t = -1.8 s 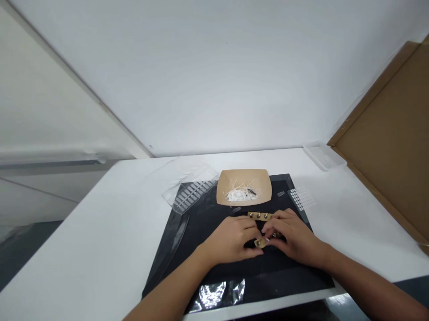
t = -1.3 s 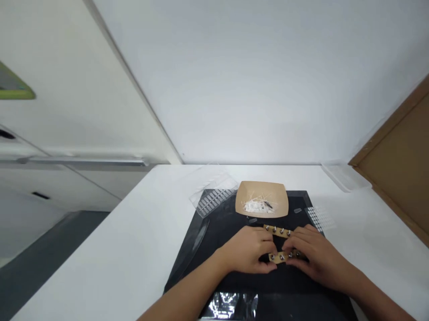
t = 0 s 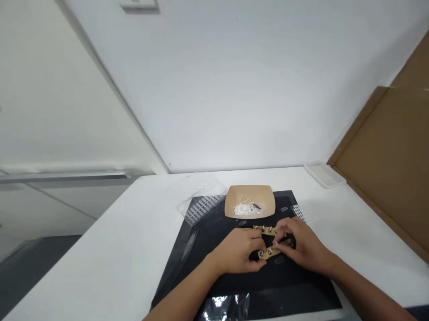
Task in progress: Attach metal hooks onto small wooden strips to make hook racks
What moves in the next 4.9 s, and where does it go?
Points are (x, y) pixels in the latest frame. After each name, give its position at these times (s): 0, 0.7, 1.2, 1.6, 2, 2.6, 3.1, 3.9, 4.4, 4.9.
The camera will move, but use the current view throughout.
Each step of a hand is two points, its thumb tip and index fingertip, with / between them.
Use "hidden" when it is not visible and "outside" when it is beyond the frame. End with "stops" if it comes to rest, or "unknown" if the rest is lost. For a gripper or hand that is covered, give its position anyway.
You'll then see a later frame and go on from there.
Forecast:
small metal peg: (276, 245) (276, 250) (271, 248) (271, 242) (271, 243) (272, 241) (270, 240) (269, 239) (271, 239) (271, 243)
left hand: (263, 264)/(262, 254) (275, 259)/(279, 252) (271, 245)/(273, 242) (271, 239)/(272, 241) (270, 237)/(270, 242) (270, 236)/(269, 239) (270, 234)/(268, 244) (269, 232)/(266, 242) (272, 241)/(267, 240) (271, 244)/(267, 244)
right hand: (278, 243)/(277, 233) (275, 255)/(281, 242) (271, 253)/(276, 243) (272, 250)/(273, 245) (274, 249)/(273, 243) (274, 246)/(281, 248) (275, 243)/(282, 248) (278, 244)/(291, 252) (278, 242)/(291, 251) (278, 245)/(290, 254)

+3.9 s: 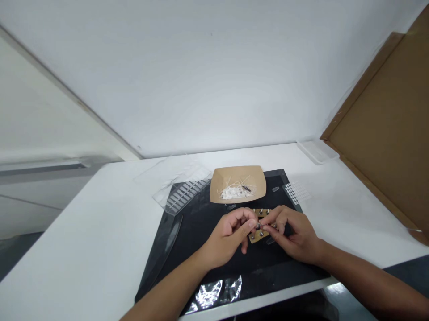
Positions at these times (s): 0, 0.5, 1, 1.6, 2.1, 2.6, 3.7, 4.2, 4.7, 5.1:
small metal peg: (259, 226) (260, 225) (260, 230) (261, 230) (260, 232) (264, 234) (268, 225) (269, 229) stops
left hand: (258, 220)/(255, 228) (262, 228)/(256, 226) (260, 231)/(257, 230) (255, 229)/(263, 228) (255, 227)/(256, 234) (246, 212)/(244, 223) (236, 196)/(229, 202) (222, 188)/(220, 197) (222, 189)/(221, 194) (225, 189)/(223, 193)
right hand: (268, 230)/(282, 237) (268, 228)/(282, 236) (268, 231)/(282, 240) (268, 231)/(284, 239) (268, 234)/(286, 243) (269, 235)/(277, 243) (267, 224)/(265, 223) (268, 227)/(268, 232) (266, 231)/(271, 229) (270, 229)/(270, 233)

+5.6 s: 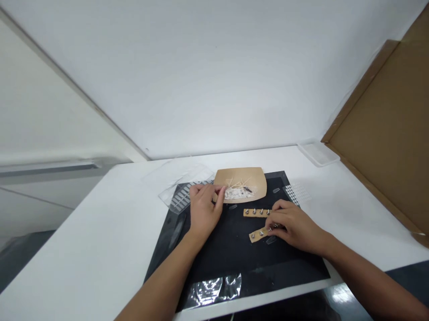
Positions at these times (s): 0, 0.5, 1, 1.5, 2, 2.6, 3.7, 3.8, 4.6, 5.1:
small metal peg: hidden hidden hidden (273, 226) (273, 224) (271, 218) (263, 233) (263, 232) stops
left hand: (225, 189)/(224, 192) (261, 247)/(255, 224) (260, 240)/(255, 231) (257, 238)/(253, 231) (256, 238)/(252, 230) (257, 237)/(253, 229) (261, 231)/(263, 228) (261, 231)/(263, 229) (259, 229)/(255, 234) (258, 234)/(255, 237)
right hand: (271, 231)/(269, 232) (272, 227)/(269, 229) (272, 227)/(268, 229) (275, 226)/(271, 223) (273, 225)/(270, 224) (274, 218)/(270, 216) (261, 241)/(264, 229) (261, 239)/(264, 230) (263, 234)/(266, 234) (263, 237)/(269, 234)

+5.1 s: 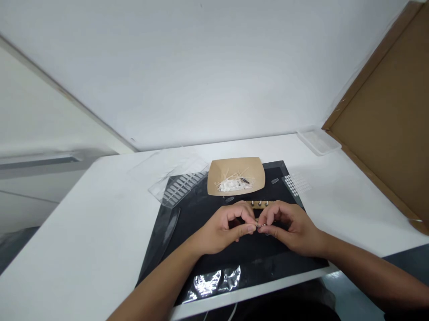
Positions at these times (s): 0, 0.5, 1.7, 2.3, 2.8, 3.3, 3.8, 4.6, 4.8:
small metal peg: (258, 226) (259, 223) (259, 226) (258, 227) (258, 222) (259, 222) (260, 218) (272, 206) (268, 206)
left hand: (256, 229)/(254, 231) (256, 223)/(256, 227) (259, 232)/(258, 228) (255, 225)/(256, 232) (256, 222)/(255, 224) (255, 218)/(254, 220) (255, 221)/(256, 222) (248, 212)/(245, 215) (241, 204)/(239, 210)
right hand: (262, 231)/(268, 228) (264, 228)/(272, 230) (267, 228)/(279, 238) (271, 231)/(276, 244) (272, 229)/(279, 242) (266, 223)/(265, 224) (269, 216)/(260, 212) (274, 206)/(274, 205) (271, 208)/(272, 205)

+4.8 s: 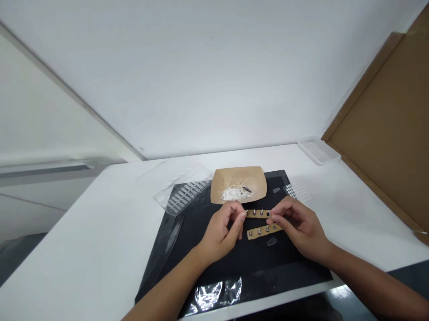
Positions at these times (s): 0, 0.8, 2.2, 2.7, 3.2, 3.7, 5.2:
small metal peg: (270, 215) (274, 218) (276, 227) (275, 229) (275, 226) (275, 226) hidden
left hand: (243, 213)/(242, 218) (227, 192)/(225, 199) (242, 210)/(248, 209) (261, 241)/(259, 233) (259, 238)/(258, 232) (259, 238)/(258, 232) (261, 239)/(267, 235)
right hand: (274, 217)/(274, 214) (274, 218)/(271, 219) (274, 228)/(277, 227) (274, 228)/(276, 229) (276, 229)/(277, 230) (278, 229)/(279, 227) (269, 242)/(265, 234)

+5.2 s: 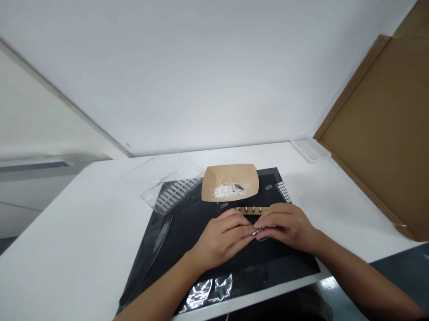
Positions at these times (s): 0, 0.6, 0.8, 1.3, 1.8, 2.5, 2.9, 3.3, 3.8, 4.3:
left hand: (251, 236)/(257, 232) (255, 242)/(257, 237) (256, 241)/(258, 237) (255, 237)/(253, 238) (258, 241)/(256, 241) (259, 241)/(259, 243) (256, 238)/(255, 243) (258, 240)/(256, 243) (256, 238)/(257, 238) (255, 234)/(259, 235)
right hand: (258, 238)/(254, 231) (258, 231)/(264, 232) (259, 237)/(261, 232) (259, 226)/(256, 225) (261, 231)/(261, 232) (263, 230)/(267, 232) (265, 234)/(264, 233) (263, 236)/(266, 233) (266, 232)/(266, 233) (263, 240)/(266, 239)

